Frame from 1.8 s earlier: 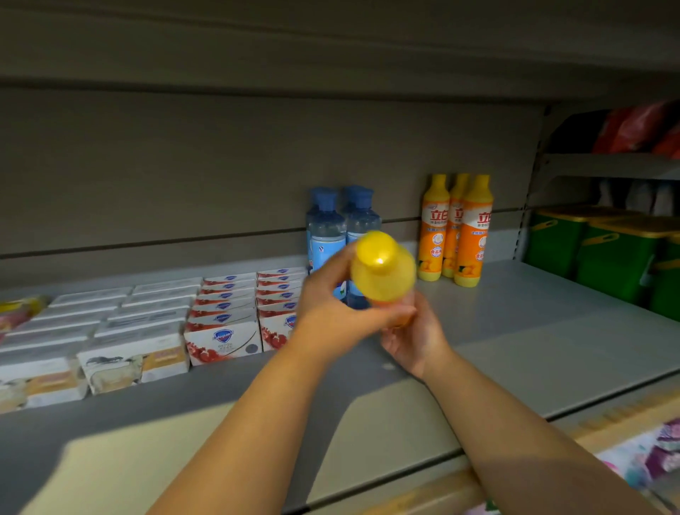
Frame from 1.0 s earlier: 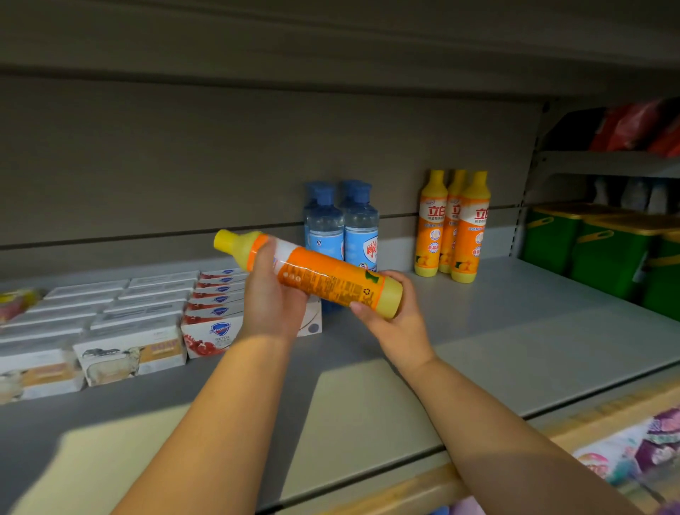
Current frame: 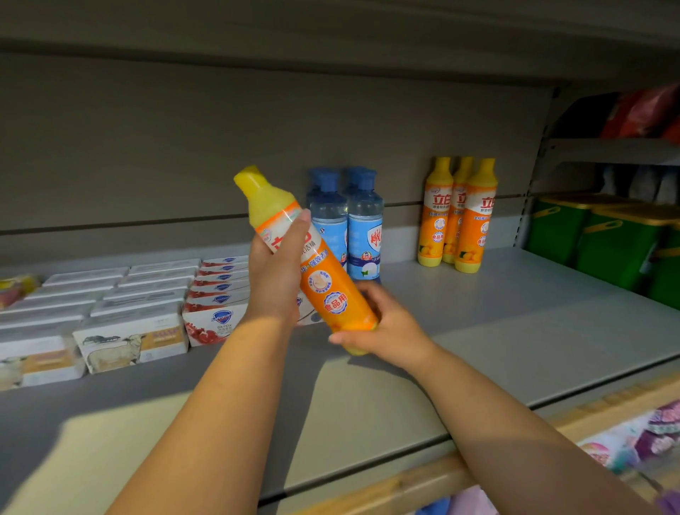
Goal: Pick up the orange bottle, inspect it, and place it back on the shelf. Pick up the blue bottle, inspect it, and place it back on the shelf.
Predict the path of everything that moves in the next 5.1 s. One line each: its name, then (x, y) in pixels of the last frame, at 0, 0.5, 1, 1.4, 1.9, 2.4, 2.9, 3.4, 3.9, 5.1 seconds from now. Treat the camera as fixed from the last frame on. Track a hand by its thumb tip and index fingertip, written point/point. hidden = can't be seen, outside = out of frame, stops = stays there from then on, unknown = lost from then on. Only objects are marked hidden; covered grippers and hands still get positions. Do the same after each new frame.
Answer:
orange bottle with yellow cap: (310, 263) (380, 265) (438, 242) (451, 229) (453, 220) stops
clear blue bottle with blue label: (364, 231) (364, 231) (364, 231) (364, 231) (364, 231) (364, 231) (369, 234) (354, 258) (322, 255) (345, 260)
left hand: (303, 211)/(294, 216) (341, 268)/(354, 272) (345, 325)/(348, 329) (349, 323)/(350, 329) (349, 325)/(358, 317) (347, 326)/(357, 316) (350, 325)/(361, 315) (348, 274)/(320, 249) (290, 227)/(287, 229) (318, 253)/(303, 229)
right hand: (326, 336)/(340, 293) (355, 328)/(366, 279) (405, 283)/(445, 265) (434, 266)/(456, 247) (442, 253)/(462, 240) (431, 256)/(455, 251) (350, 285)/(368, 265) (361, 305)/(376, 272) (361, 284)/(396, 241) (402, 254)/(403, 248)

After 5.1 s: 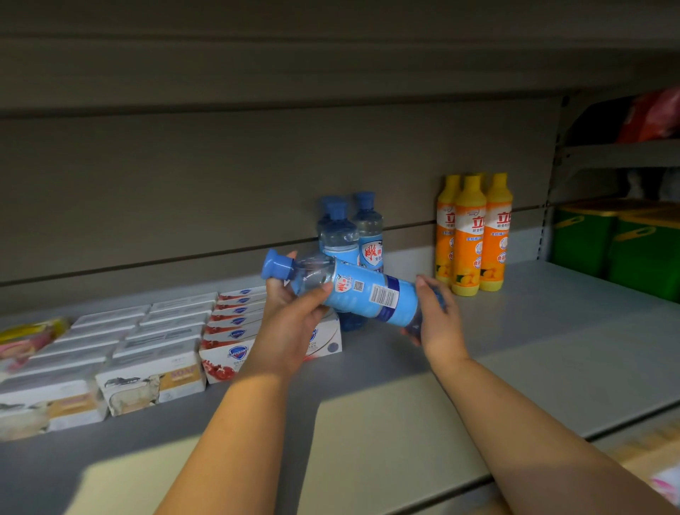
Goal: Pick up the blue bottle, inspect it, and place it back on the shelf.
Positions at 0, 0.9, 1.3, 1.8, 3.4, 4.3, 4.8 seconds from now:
clear blue bottle with blue label: (356, 291) (350, 278) (333, 290) (332, 290) (299, 282) (379, 286) (413, 261)
left hand: (328, 285)/(313, 261) (342, 263)/(309, 232) (311, 260)/(294, 252) (292, 272)/(304, 276) (297, 246)/(268, 229) (363, 339)/(362, 319) (358, 362)/(361, 354)
right hand: (416, 278)/(417, 272) (411, 283)/(397, 276) (390, 296)/(386, 288) (349, 299)/(388, 238) (326, 309)/(333, 288) (361, 334)/(374, 292) (392, 299)/(418, 279)

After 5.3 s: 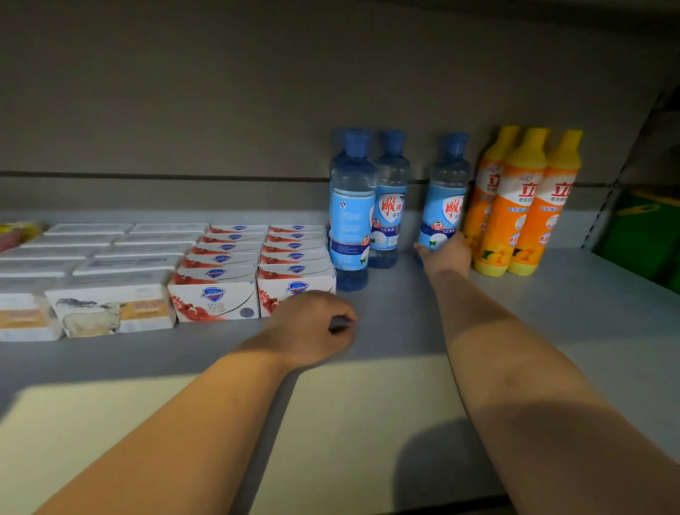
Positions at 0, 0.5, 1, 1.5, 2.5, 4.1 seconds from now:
clear blue bottle with blue label: (444, 202) (455, 201) stops
clear blue bottle with blue label: (389, 201) (389, 201) (389, 201) (389, 197) (427, 239) (328, 253)
left hand: (351, 326)/(355, 322) (352, 327)/(356, 319) (350, 327)/(356, 319) (351, 323)/(356, 320) (352, 339)/(355, 338) (289, 225)/(286, 200)
right hand: (416, 244)/(445, 234) (433, 244)/(466, 233) (444, 244)/(474, 234) (365, 248)/(383, 228) (379, 306)/(423, 272) (371, 305)/(440, 227)

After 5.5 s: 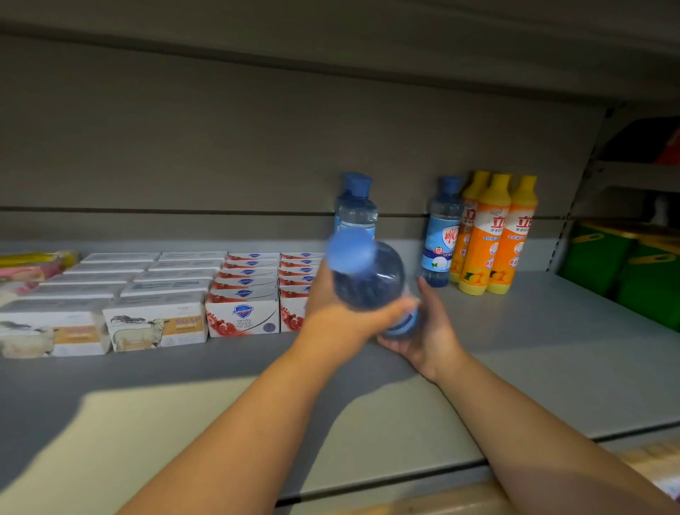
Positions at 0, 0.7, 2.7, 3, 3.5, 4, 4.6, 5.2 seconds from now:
clear blue bottle with blue label: (374, 281) (308, 259) (317, 267) (313, 290) (369, 273) (448, 254) (461, 243) (467, 243)
left hand: (415, 304)/(373, 249) (279, 242)/(306, 243) (331, 244)/(309, 229) (294, 242)/(322, 247) (332, 265)/(342, 257) (357, 349)/(359, 329) (360, 348)/(377, 329) (361, 350)/(374, 331)
right hand: (409, 281)/(379, 294) (329, 278)/(369, 240) (340, 279)/(326, 293) (322, 340)/(309, 311) (331, 316)/(366, 290) (416, 281)/(446, 268) (430, 266)/(467, 260) (435, 266)/(483, 262)

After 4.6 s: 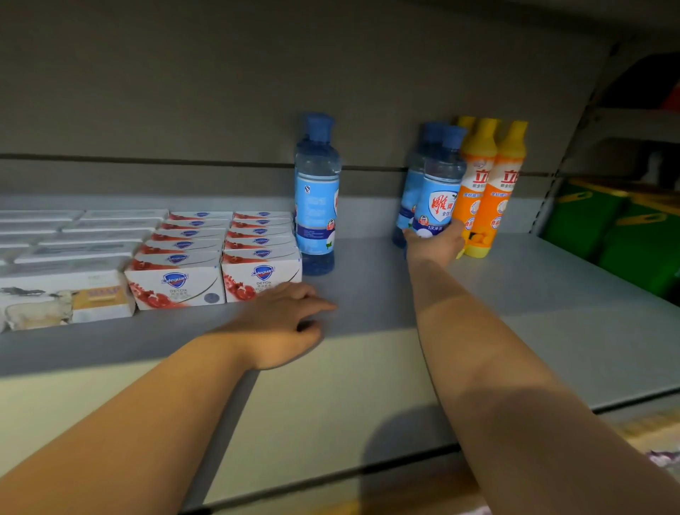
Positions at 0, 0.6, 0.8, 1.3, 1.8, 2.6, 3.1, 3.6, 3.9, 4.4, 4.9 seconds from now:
clear blue bottle with blue label: (317, 198) (317, 198) (317, 198) (350, 205) (298, 231) (277, 207) (252, 218) (264, 207) (250, 208) (354, 285) (225, 218)
left hand: (319, 319)/(339, 297) (319, 321)/(336, 300) (318, 319)/(334, 299) (316, 317)/(331, 300) (322, 243)/(289, 197) (250, 203)/(243, 162) (193, 168)/(215, 180) (239, 193)/(210, 173) (206, 177)/(186, 172) (396, 331)/(378, 228) (252, 178)/(195, 160)
right hand: (405, 227)/(445, 220) (410, 227)/(462, 222) (347, 240)/(371, 213) (315, 267)/(341, 249) (329, 271)/(356, 233) (384, 201)/(369, 218) (317, 251)/(348, 194) (336, 216)/(346, 212) (317, 242)/(350, 205) (322, 259)/(308, 265) (299, 263)/(284, 259)

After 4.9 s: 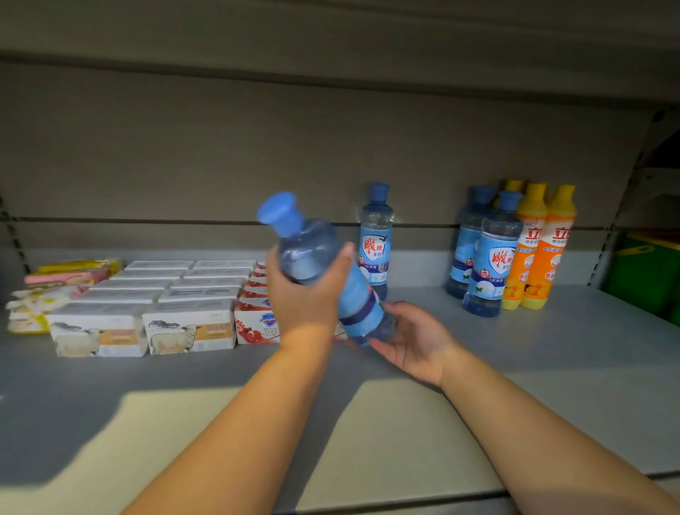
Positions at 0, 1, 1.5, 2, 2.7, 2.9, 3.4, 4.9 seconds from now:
clear blue bottle with blue label: (335, 276) (339, 264) (349, 267) (386, 283) (415, 282) (425, 279) (436, 274) (441, 242)
left hand: (351, 246)/(307, 232) (311, 238)/(296, 235) (340, 251)/(319, 236) (383, 278)/(372, 235) (375, 357)/(387, 332) (380, 362)/(396, 330) (387, 363)/(398, 347) (391, 362)/(402, 345)
right hand: (373, 310)/(358, 306) (368, 334)/(397, 261) (365, 338)/(377, 296) (359, 356)/(370, 306) (388, 309)/(420, 275) (400, 301)/(421, 273) (404, 296)/(452, 267) (427, 274)/(455, 266)

